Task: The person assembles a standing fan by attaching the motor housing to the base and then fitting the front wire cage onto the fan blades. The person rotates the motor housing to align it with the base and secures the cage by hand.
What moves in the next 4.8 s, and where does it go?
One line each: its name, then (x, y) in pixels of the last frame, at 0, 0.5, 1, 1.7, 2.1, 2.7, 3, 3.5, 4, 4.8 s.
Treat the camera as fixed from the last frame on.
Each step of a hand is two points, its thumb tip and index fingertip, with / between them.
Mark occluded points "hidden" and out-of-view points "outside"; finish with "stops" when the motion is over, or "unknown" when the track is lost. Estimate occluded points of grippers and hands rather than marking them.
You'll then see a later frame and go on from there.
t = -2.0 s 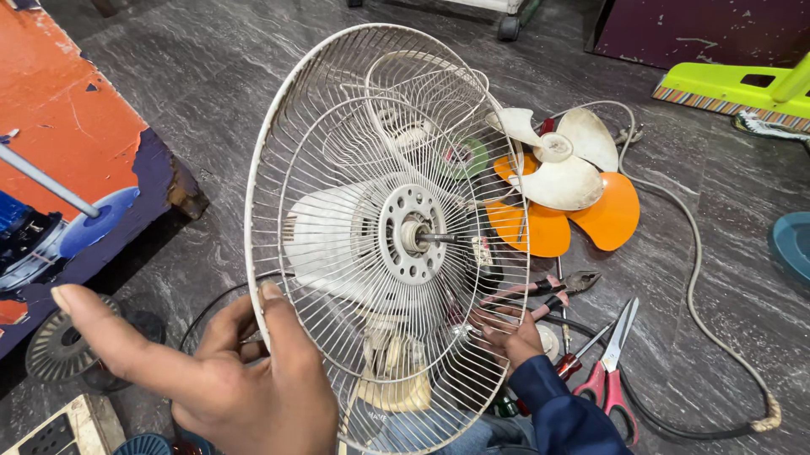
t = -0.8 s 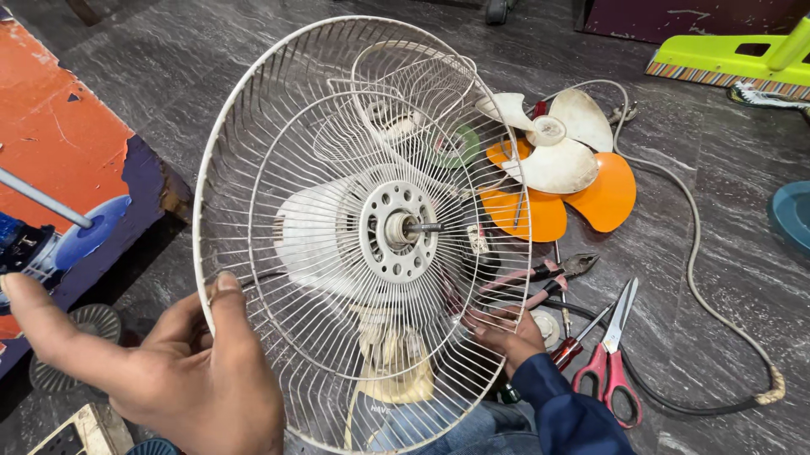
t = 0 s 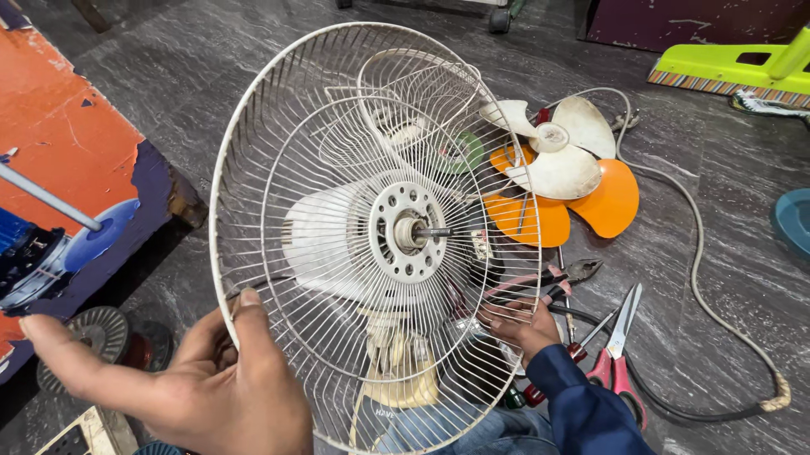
left hand: (230, 305)/(37, 335) (227, 298)/(43, 307) (223, 292)/(33, 291) (216, 302)/(27, 317) (221, 293)/(42, 296) (230, 240)/(93, 208) (241, 216)/(99, 152) (233, 225)/(78, 149) (232, 221)/(90, 147) (263, 210)/(180, 162)
right hand: (497, 325)/(510, 305) (489, 333)/(499, 312) (487, 335)/(501, 315) (484, 335)/(497, 315) (480, 340)/(493, 319) (471, 358)/(476, 355) (480, 357)/(481, 350) (489, 338)/(491, 320) stops

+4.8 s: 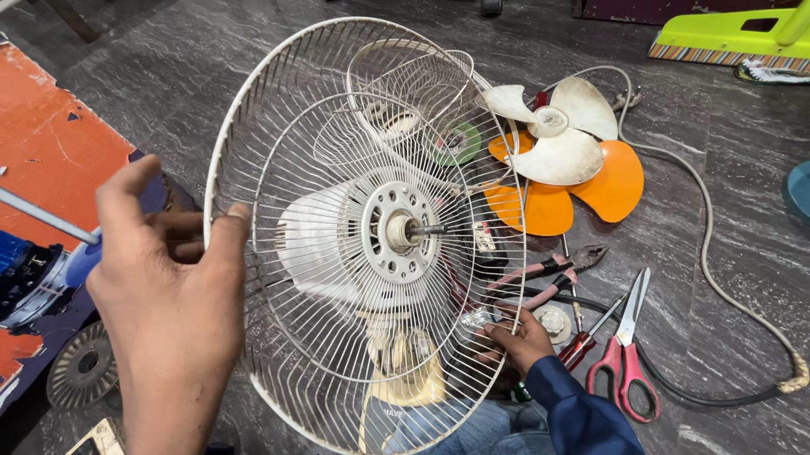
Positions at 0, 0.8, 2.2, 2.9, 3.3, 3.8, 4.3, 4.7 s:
white rear wire fan guard with perforated hub: (371, 233) (374, 233) (370, 230) (365, 226) (352, 203) stops
white front wire fan guard with solid center cap: (399, 124) (399, 124) (399, 124) (399, 124) (399, 124) (390, 118) (339, 156) (278, 212)
left hand: (233, 212)/(144, 168) (249, 198)/(226, 188) (224, 195)/(173, 160) (194, 288)/(195, 278) (310, 183)/(297, 156) (361, 192)/(359, 149) (312, 211)/(314, 193) (280, 292)/(282, 254)
right hand: (491, 326)/(495, 306) (489, 323)/(527, 288) (543, 303)/(561, 297) (556, 334)/(586, 306) (529, 374)/(560, 308) (537, 377)/(564, 312) (524, 370)/(567, 306) (541, 355)/(569, 286)

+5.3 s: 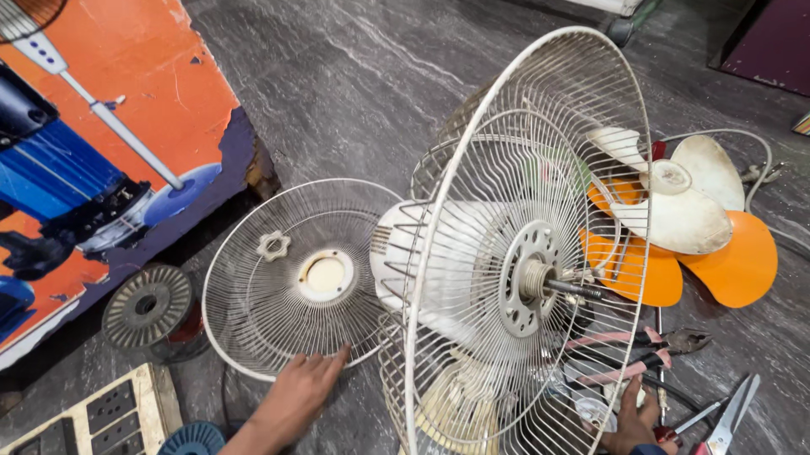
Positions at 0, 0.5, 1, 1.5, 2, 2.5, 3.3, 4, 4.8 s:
white rear wire fan guard with perforated hub: (521, 268) (521, 268) (521, 268) (521, 268) (515, 291) (522, 294) (507, 290) stops
white front wire fan guard with solid center cap: (325, 274) (313, 307) (310, 318) stops
white plastic lock nut: (272, 245) (272, 245) (247, 292) (245, 297) (223, 266) (347, 217) hidden hidden hidden
left hand: (315, 393)/(343, 345) (304, 328)/(310, 311) (258, 316)/(247, 279) (259, 324)/(259, 282) (226, 278)/(207, 244) (285, 311)/(330, 243) (549, 297)/(639, 251) (521, 287)/(575, 245) (515, 314)/(591, 253)
right hand: (577, 412)/(641, 356) (576, 411)/(640, 353) (571, 425)/(638, 368) (638, 400)/(637, 390) (661, 348)/(650, 343) (623, 357)/(623, 349) (565, 372)/(573, 367) (568, 379)/(577, 370) (565, 384)/(570, 374)

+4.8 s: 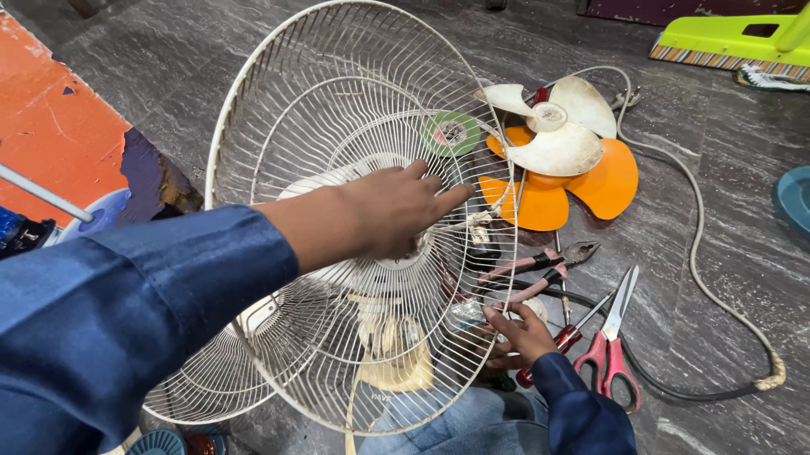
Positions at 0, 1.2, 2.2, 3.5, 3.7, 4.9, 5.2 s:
left hand: (408, 251)/(460, 185) (405, 249)/(484, 170) (410, 246)/(481, 168) (406, 247)/(476, 167) (410, 241)/(478, 163) (396, 244)/(475, 165) (391, 237)/(482, 161)
right hand: (488, 310)/(498, 304) (489, 307)/(489, 306) (489, 310)/(491, 310) (492, 315)/(497, 316) (495, 316)/(500, 317) (528, 232)/(542, 234) (434, 212)/(452, 185)

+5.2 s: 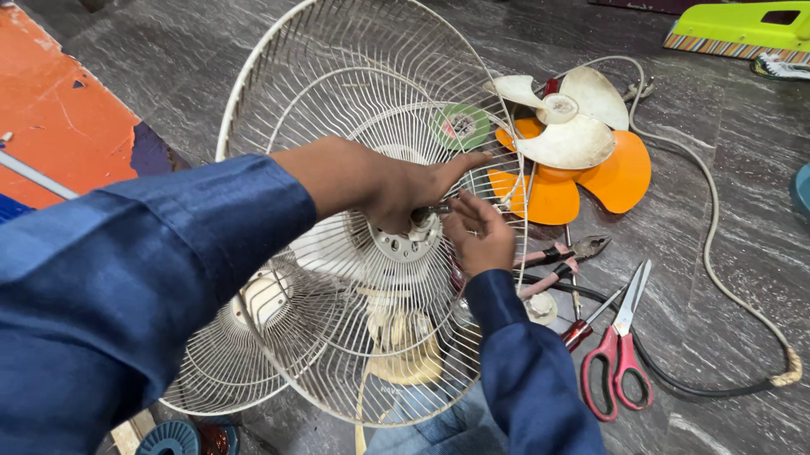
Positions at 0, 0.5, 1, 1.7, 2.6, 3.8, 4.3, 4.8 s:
left hand: (400, 231)/(492, 154) (401, 227)/(497, 141) (396, 228)/(496, 154) (407, 231)/(484, 166) (397, 215)/(492, 170) (419, 225)/(502, 161) (408, 224)/(507, 170) (425, 195)/(502, 172)
right hand: (442, 206)/(461, 179) (426, 217)/(436, 189) (424, 220)/(433, 197) (422, 221)/(439, 233) (422, 222)/(438, 219) (422, 217)/(439, 218) (422, 214)/(446, 207) (415, 215)/(434, 224)

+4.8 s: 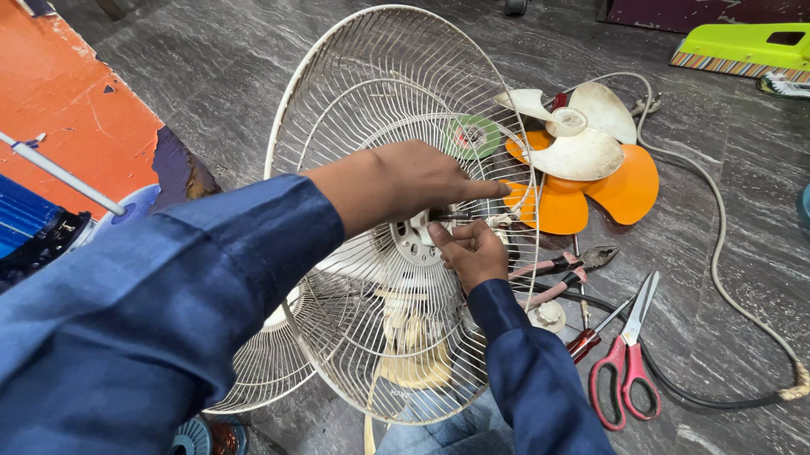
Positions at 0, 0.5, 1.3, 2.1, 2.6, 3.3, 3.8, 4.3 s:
white plastic lock nut: (427, 225) (432, 231) (439, 227) (437, 222) (442, 227) (438, 241) (440, 240) (444, 236)
left hand: (440, 203)/(517, 182) (412, 241)/(505, 181) (427, 258)/(503, 153) (414, 247)/(498, 156) (433, 236)/(509, 158) (423, 248)/(526, 176) (433, 265)/(507, 177) (440, 260)/(500, 169)
right hand: (429, 222)/(447, 232) (437, 222)/(447, 254) (452, 237)/(449, 226) (462, 241)/(472, 212) (451, 241)/(449, 208) (457, 239)/(447, 231) (542, 254)/(531, 243) (544, 264)/(532, 253)

